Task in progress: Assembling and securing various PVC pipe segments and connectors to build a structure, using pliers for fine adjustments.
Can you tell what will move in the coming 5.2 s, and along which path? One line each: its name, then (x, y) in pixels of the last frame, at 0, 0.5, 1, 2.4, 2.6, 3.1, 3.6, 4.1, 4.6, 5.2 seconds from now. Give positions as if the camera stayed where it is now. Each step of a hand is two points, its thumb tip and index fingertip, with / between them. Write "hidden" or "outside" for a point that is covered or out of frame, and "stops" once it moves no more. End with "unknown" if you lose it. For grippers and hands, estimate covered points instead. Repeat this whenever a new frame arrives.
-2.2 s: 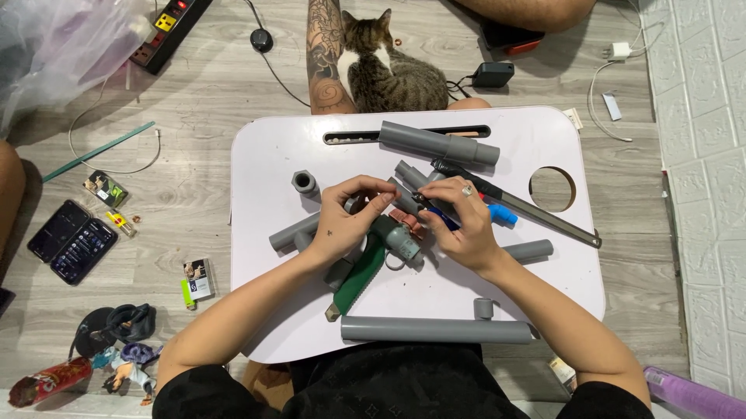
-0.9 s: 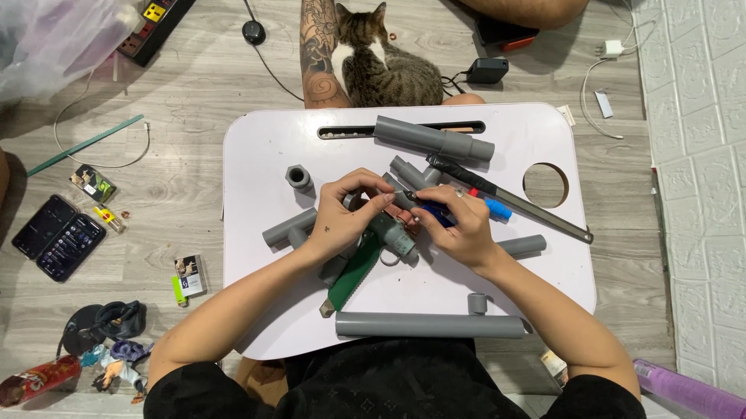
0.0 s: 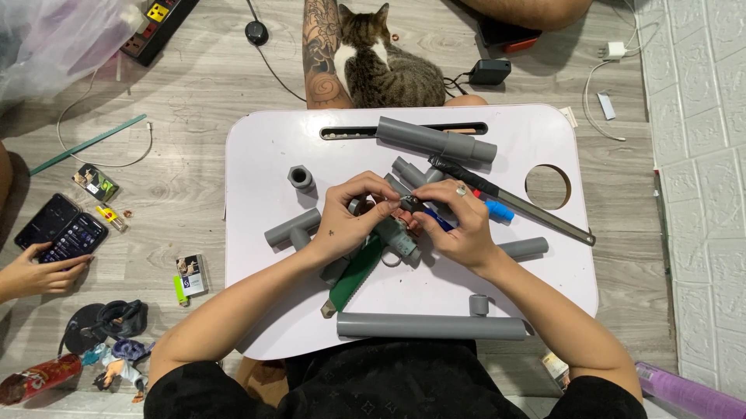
blue-handled pliers: (432, 215) (431, 212) (437, 223) (440, 221) (437, 215) (427, 212) (429, 220) (446, 205) (446, 204) (434, 197)
small grey lobed plastic piece: (361, 204) (361, 204) (371, 212) (365, 207) (360, 204) (282, 224) (253, 172) (361, 197) (383, 206) (382, 201)
left hand: (399, 200)/(399, 198) (399, 198)/(399, 191) (407, 213)/(415, 193) (398, 202)/(400, 202) (393, 196)/(395, 201) (304, 186)/(304, 193) (299, 145)/(285, 121) (371, 209)/(340, 157) (378, 214)/(370, 165) (379, 212)/(375, 164)
right hand: (411, 209)/(415, 194) (411, 211)/(414, 199) (415, 227)/(416, 215) (418, 221)/(419, 205) (417, 213)/(419, 198) (404, 206)/(410, 194) (414, 222)/(413, 206) (429, 213)/(417, 197) (440, 206)/(422, 204) (433, 203)/(414, 199)

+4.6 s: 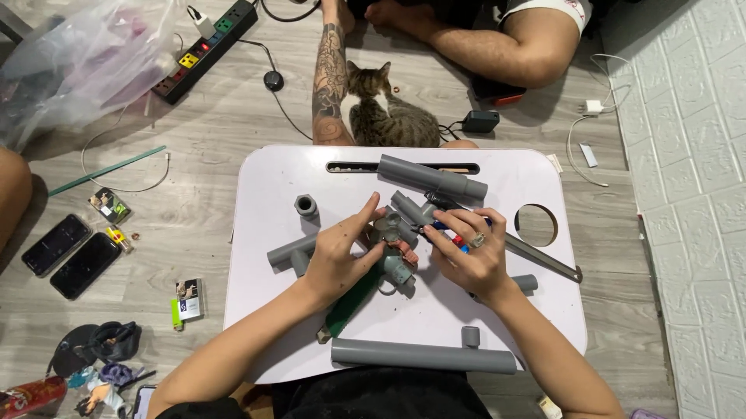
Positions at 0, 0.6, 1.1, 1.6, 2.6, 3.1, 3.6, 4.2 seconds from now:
blue-handled pliers: (443, 229) (432, 223) (428, 229) (431, 232) (434, 229) (431, 232) (431, 238) (420, 248)
left hand: (381, 237)/(377, 191) (381, 235)/(381, 190) (382, 233)/(403, 215) (383, 232)/(407, 221) (395, 234)/(399, 206) (389, 232)/(387, 207) (397, 241)/(376, 204) (404, 257)/(379, 219)
right hand: (437, 232)/(422, 228) (431, 229)/(414, 223) (427, 237)/(411, 225) (421, 241)/(410, 226) (424, 234)/(415, 225) (421, 237)/(415, 226) (418, 242)/(410, 229) (403, 247)/(396, 235)

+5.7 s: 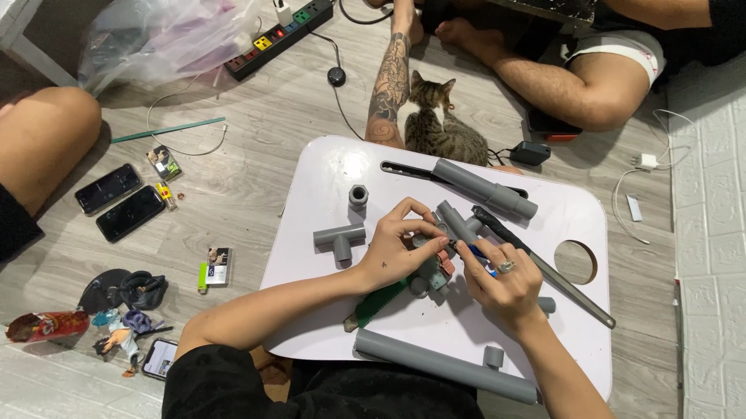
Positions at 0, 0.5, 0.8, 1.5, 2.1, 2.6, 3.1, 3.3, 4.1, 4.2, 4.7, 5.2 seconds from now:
blue-handled pliers: (476, 254) (480, 245) (487, 250) (487, 242) (498, 240) (499, 253) (504, 255) (499, 253) (492, 255) (492, 253) (500, 253) (502, 249)
small grey lobed plastic piece: (429, 239) (420, 232) (419, 238) (338, 158) (411, 209) (429, 218) stops
left hand: (445, 239)/(445, 235) (438, 227)/(439, 229) (439, 230)/(439, 238) (337, 149)/(351, 143) (410, 199)/(426, 188) (436, 218)/(446, 208) (439, 225)/(448, 212) (442, 228)/(450, 212) (443, 227)/(448, 213) stops
right hand: (475, 250)/(454, 242) (478, 247)/(459, 234) (478, 244)/(463, 233) (476, 245)/(465, 232) (480, 244)/(474, 231) (490, 243)/(486, 229) (491, 243)/(492, 229) (491, 245)/(495, 229) (481, 250)/(488, 230) (482, 249)/(488, 229) (491, 257)/(490, 225) (475, 252)/(492, 221)

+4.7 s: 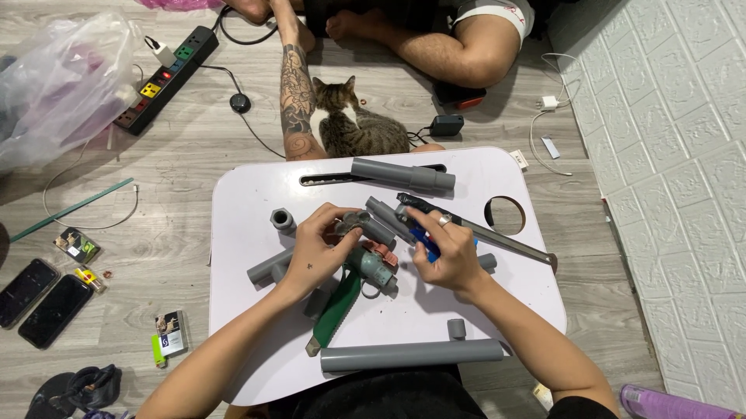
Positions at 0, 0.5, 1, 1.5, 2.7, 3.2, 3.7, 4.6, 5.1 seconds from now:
blue-handled pliers: (422, 234) (421, 230) (407, 239) (403, 242) (400, 239) (405, 241) (409, 234) (410, 231) (405, 239)
small grey lobed plastic piece: (351, 221) (351, 222) (353, 221) (364, 229) (363, 230) (362, 231) (356, 224) stops
left hand: (359, 230)/(359, 211) (358, 228)/(358, 209) (360, 226)/(348, 210) (368, 235)/(360, 214) (370, 239)/(365, 224) (362, 239)/(364, 228) (358, 229)/(357, 213) (352, 224)/(354, 209) (356, 229)/(347, 201)
right hand: (415, 240)/(405, 210) (400, 239)/(404, 207) (396, 242)/(386, 219) (396, 239)/(379, 223) (401, 244)/(377, 225) (409, 244)/(380, 228) (408, 234)/(380, 225) (401, 228)/(394, 210) (394, 240)/(390, 210)

